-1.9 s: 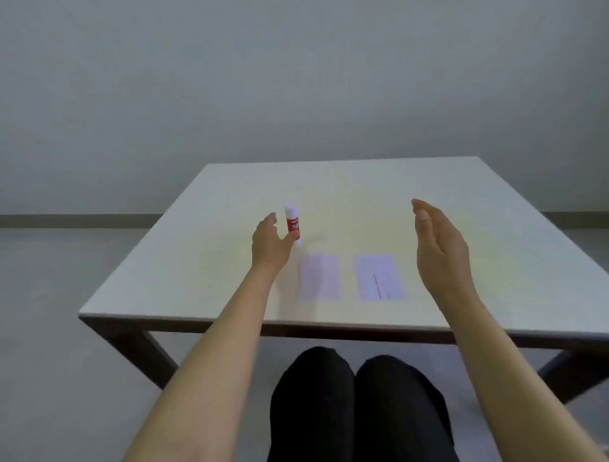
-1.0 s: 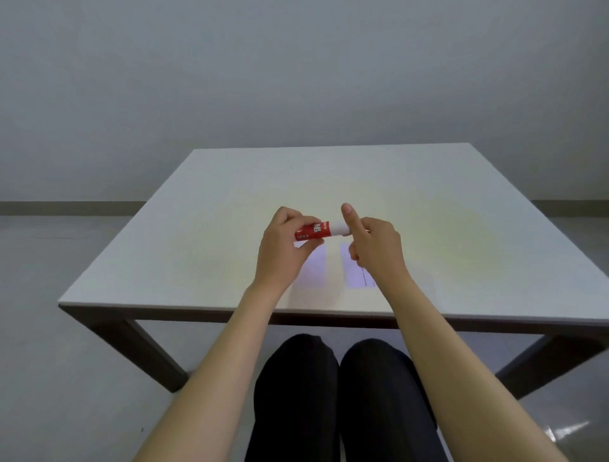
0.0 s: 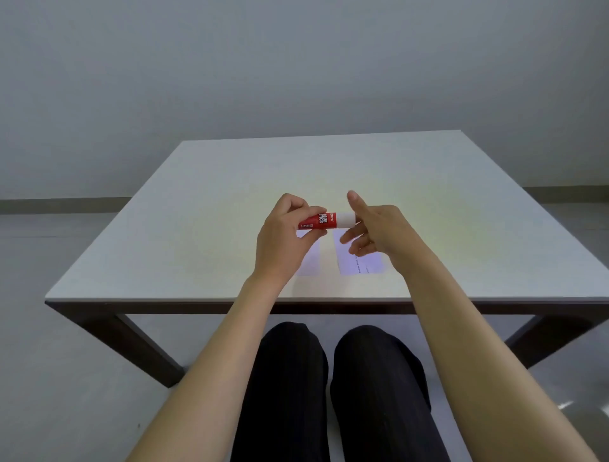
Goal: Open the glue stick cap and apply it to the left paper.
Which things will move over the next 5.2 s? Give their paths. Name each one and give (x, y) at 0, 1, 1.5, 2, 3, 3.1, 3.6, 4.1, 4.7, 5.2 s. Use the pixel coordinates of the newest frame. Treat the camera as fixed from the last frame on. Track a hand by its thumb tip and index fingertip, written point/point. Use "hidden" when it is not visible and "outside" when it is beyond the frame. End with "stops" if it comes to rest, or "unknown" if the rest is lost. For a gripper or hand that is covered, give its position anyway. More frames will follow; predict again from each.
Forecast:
red and white glue stick: (320, 221) (279, 206) (311, 196) (307, 185) (310, 202) (307, 202) (348, 214) (302, 229) (299, 243) (314, 236)
small white glue cap: (346, 220) (393, 214) stops
left hand: (325, 228)/(322, 206) (288, 205)/(284, 198) (317, 190)/(314, 193) (315, 183)/(315, 180) (313, 202)/(316, 194) (312, 199)/(315, 191) (283, 242)/(280, 211) (288, 273)/(286, 227) stops
right hand: (344, 200)/(343, 222) (396, 215)/(392, 191) (335, 202)/(328, 198) (331, 188)/(324, 194) (338, 194)/(325, 230) (333, 193)/(319, 226) (351, 206)/(349, 211) (295, 231)/(291, 225) (294, 246)/(289, 245) (307, 239)/(303, 237)

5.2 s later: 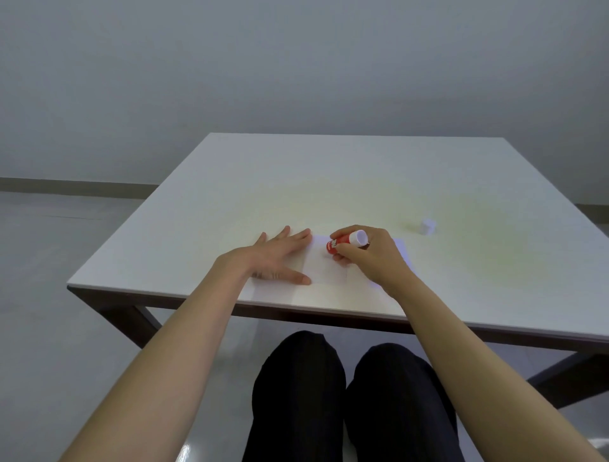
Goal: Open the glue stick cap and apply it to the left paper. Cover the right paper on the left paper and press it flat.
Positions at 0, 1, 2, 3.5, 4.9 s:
red and white glue stick: (344, 243) (362, 233) (329, 254) (332, 231) (288, 200)
blank white paper slip: (325, 264) (325, 264) (325, 264) (325, 264) (319, 247)
left hand: (313, 279)/(311, 229) (312, 280)/(312, 232) (313, 280)/(311, 231) (328, 220)/(327, 222) (281, 183)/(254, 172)
right hand: (336, 246)/(331, 244) (358, 235)/(351, 232) (320, 257)/(316, 254) (335, 234)/(323, 235) (316, 269)/(324, 269)

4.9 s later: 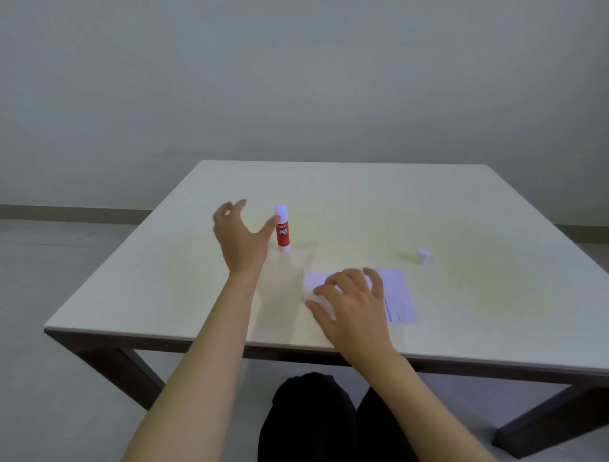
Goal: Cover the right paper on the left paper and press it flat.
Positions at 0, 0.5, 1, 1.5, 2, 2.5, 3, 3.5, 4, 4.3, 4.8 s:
blank white paper slip: (320, 288) (370, 258) (388, 261) (398, 288) (397, 290) (396, 294) (363, 293) stops
left hand: (276, 215)/(248, 203) (351, 271)/(357, 280) (351, 260)/(355, 269) (365, 275)/(358, 285) (362, 279)/(357, 291) (364, 285)/(358, 273) (380, 312)/(371, 271) (367, 309)/(364, 269) (348, 311)/(343, 268) stops
right hand: (314, 304)/(322, 305) (397, 247)/(380, 253) (407, 264)/(405, 274) (411, 304)/(426, 315) (411, 306)/(423, 315) (411, 307)/(421, 302) (411, 296)/(406, 286) (383, 301)/(390, 269) (357, 309)/(368, 272) (352, 314)/(352, 278) (343, 331)/(340, 287)

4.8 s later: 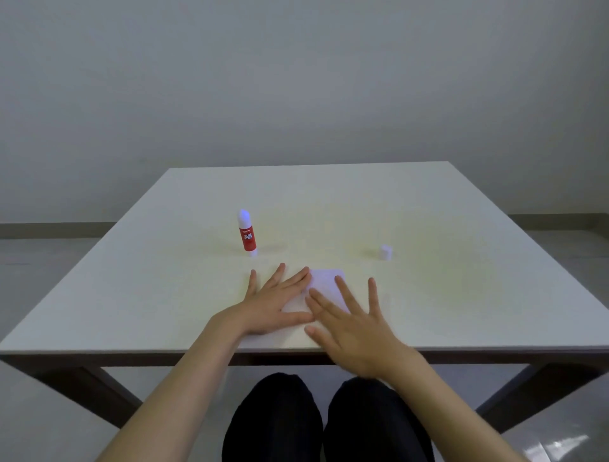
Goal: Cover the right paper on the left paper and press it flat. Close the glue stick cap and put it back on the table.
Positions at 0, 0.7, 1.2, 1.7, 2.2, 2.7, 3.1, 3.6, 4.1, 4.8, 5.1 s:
red and white glue stick: (247, 235) (247, 235) (247, 235) (247, 235) (247, 235) (247, 235) (247, 235) (247, 235) (275, 241) (306, 249) (302, 247)
left hand: (315, 313)/(311, 269) (313, 314)/(309, 270) (314, 315)/(310, 269) (312, 315)/(308, 269) (315, 316)/(310, 270) (315, 317)/(310, 269) (315, 316)/(308, 267) (258, 237)/(219, 216) (283, 234)/(284, 241) (316, 241)/(317, 235) (312, 237)/(312, 232)
right hand: (305, 330)/(305, 287) (297, 316)/(302, 275) (311, 338)/(310, 291) (327, 317)/(333, 277) (309, 306)/(324, 266) (294, 336)/(299, 283) (326, 300)/(332, 259) (329, 293)/(342, 249) (336, 287)/(357, 299) (303, 278)/(321, 277) (317, 252)/(292, 282)

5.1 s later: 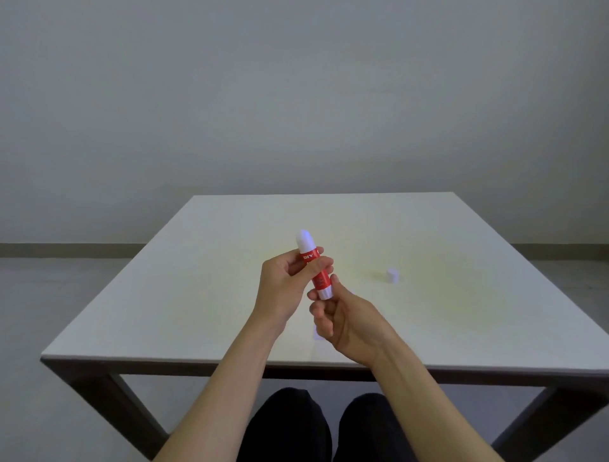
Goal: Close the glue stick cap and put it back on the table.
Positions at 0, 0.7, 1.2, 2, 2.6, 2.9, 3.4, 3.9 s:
red and white glue stick: (316, 267) (310, 263) (307, 261) (300, 273) (313, 280) (317, 276) (322, 278) (285, 249)
small white glue cap: (393, 275) (393, 275) (393, 275) (360, 277) (331, 279) (336, 274) (342, 275) (283, 230)
left hand: (326, 258)/(326, 253) (317, 252)/(315, 248) (314, 249)/(314, 248) (312, 280)/(306, 268) (322, 285)/(324, 273) (326, 280)/(328, 269) (330, 282)/(332, 272) (290, 242)/(283, 245)
right hand: (329, 272)/(307, 298) (313, 288)/(326, 288) (317, 279)/(324, 280) (359, 281)/(356, 268) (331, 269)/(341, 292) (335, 265)/(342, 276) (339, 274)/(342, 270) (373, 271)/(377, 297)

